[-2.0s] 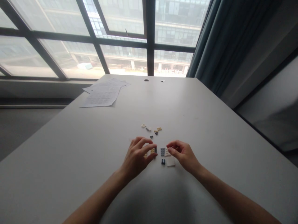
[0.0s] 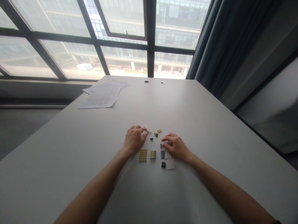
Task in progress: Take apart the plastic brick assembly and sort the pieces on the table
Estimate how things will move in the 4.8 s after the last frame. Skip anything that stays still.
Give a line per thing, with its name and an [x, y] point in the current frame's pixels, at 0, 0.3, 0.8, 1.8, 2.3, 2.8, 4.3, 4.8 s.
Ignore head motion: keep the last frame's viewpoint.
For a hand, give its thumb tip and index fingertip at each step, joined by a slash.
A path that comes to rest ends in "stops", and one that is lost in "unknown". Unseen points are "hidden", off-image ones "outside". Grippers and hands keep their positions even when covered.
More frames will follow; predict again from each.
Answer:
narrow gray plate: [147, 131] [147, 131] [147, 131] [160, 124] [164, 145] stops
left hand: [147, 133]/[147, 131] [149, 132]/[147, 131] [139, 133]/[139, 131] [137, 135]/[136, 135] stops
right hand: [163, 145]/[161, 142] [166, 145]/[163, 142] [159, 135]/[157, 131] [162, 125]/[159, 126] [165, 147]/[163, 145] [164, 148]/[162, 145] [165, 133]/[159, 131] [164, 135]/[161, 132]

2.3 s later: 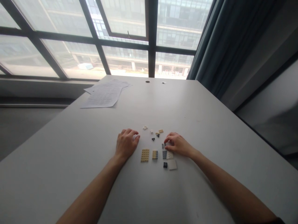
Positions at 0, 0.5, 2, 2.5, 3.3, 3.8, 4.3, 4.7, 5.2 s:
small tan rectangular plate: [161, 131] [161, 131] [161, 131] [164, 133] [168, 129] [153, 168] stops
right hand: [166, 147]/[165, 145] [165, 149]/[164, 145] [166, 133]/[160, 131] [165, 135]/[162, 132] [171, 127]/[165, 131] [153, 170]/[153, 167] [156, 158]/[154, 154] [163, 134]/[155, 135] [164, 134]/[159, 133]

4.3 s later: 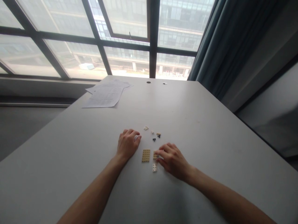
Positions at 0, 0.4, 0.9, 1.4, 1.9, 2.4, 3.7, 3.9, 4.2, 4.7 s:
narrow tan plate: [158, 134] [157, 134] [161, 133] [163, 132] [165, 136] [157, 167] stops
left hand: [140, 136]/[139, 136] [140, 136]/[139, 136] [140, 136]/[140, 136] [140, 136]/[140, 136] [140, 136]/[140, 136] [140, 136]/[140, 136] [146, 132]/[146, 126] [147, 131]/[145, 127] [147, 129]/[145, 129] [150, 129]/[150, 129]
right hand: [157, 158]/[155, 154] [164, 134]/[155, 135] [165, 134]/[160, 133] [166, 133]/[162, 135] [166, 138]/[163, 139] [159, 168]/[158, 168] [162, 174]/[160, 169] [161, 175]/[158, 171] [163, 172]/[158, 164] [169, 153]/[166, 146]

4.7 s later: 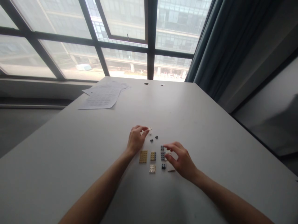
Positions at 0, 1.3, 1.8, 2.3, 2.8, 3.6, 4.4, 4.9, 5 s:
small flat white piece: [149, 129] [169, 145] stops
left hand: [148, 130]/[148, 130] [143, 131]/[142, 133] [150, 139]/[150, 138] [150, 140]/[153, 141] [151, 140]/[152, 141] [154, 141]/[156, 141] stops
right hand: [166, 154]/[163, 147] [169, 143]/[168, 143] [169, 142]/[167, 140] [158, 138]/[155, 138] [157, 136]/[155, 137] [160, 138]/[159, 141] [159, 142]/[158, 142] [162, 141]/[162, 142] [162, 140]/[160, 142]

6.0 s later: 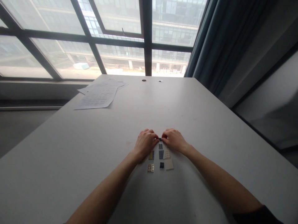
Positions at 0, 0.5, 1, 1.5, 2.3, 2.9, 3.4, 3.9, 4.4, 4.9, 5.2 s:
small flat white piece: hidden hidden hidden [166, 144] [166, 144] [166, 144] [166, 144] [196, 137] [203, 137] stops
small white brick: [149, 132] [149, 132] [149, 132] [149, 132] [148, 131] [168, 149] [169, 148] [169, 148] [169, 148] [196, 144] [203, 141]
left hand: [158, 140]/[159, 140] [158, 141]/[159, 140] [157, 139]/[157, 138] [143, 132]/[144, 130] [133, 136]/[133, 137] stops
right hand: [163, 138]/[162, 140] [163, 138]/[163, 140] [162, 137]/[163, 139] [161, 133]/[160, 132] [149, 131]/[148, 130] [169, 149]/[169, 152] [173, 147]/[166, 145] [201, 141]/[195, 138] [177, 148]/[173, 144] [197, 144]/[195, 144] [205, 142]/[204, 142]

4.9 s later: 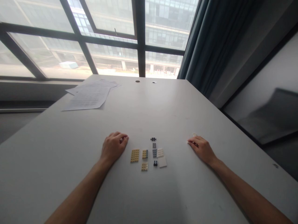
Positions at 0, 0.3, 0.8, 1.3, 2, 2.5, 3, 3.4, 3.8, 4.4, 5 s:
small white brick: [188, 142] [195, 139] stops
white studded plate: [160, 152] [160, 152] [160, 152] [185, 147] [198, 145] stops
gray studded plate: [155, 153] [155, 153] [155, 153] [155, 153] [155, 153] [157, 151] [181, 148] [189, 147] [189, 147] [189, 148] [193, 146]
tan and gray plate: [145, 154] [145, 154] [145, 154] [145, 154] [145, 154] [147, 153] [168, 150] [183, 148] stops
left hand: [127, 137]/[127, 138] [127, 137]/[127, 138] [127, 137]/[127, 138] [127, 137]/[127, 138] [136, 147]/[139, 144] [143, 173]/[150, 157] [174, 168]/[175, 152] [190, 166]/[187, 149] [174, 155]/[173, 136] [135, 163]/[138, 155] [135, 166]/[139, 157]
right hand: [189, 142]/[187, 143] [197, 139]/[195, 140] [164, 162]/[163, 153] [187, 156]/[185, 149] [168, 164]/[166, 154] [154, 166]/[155, 157] [181, 158]/[178, 151] [190, 155]/[186, 150] [194, 154]/[189, 147] [189, 157]/[187, 149] [194, 156]/[191, 147]

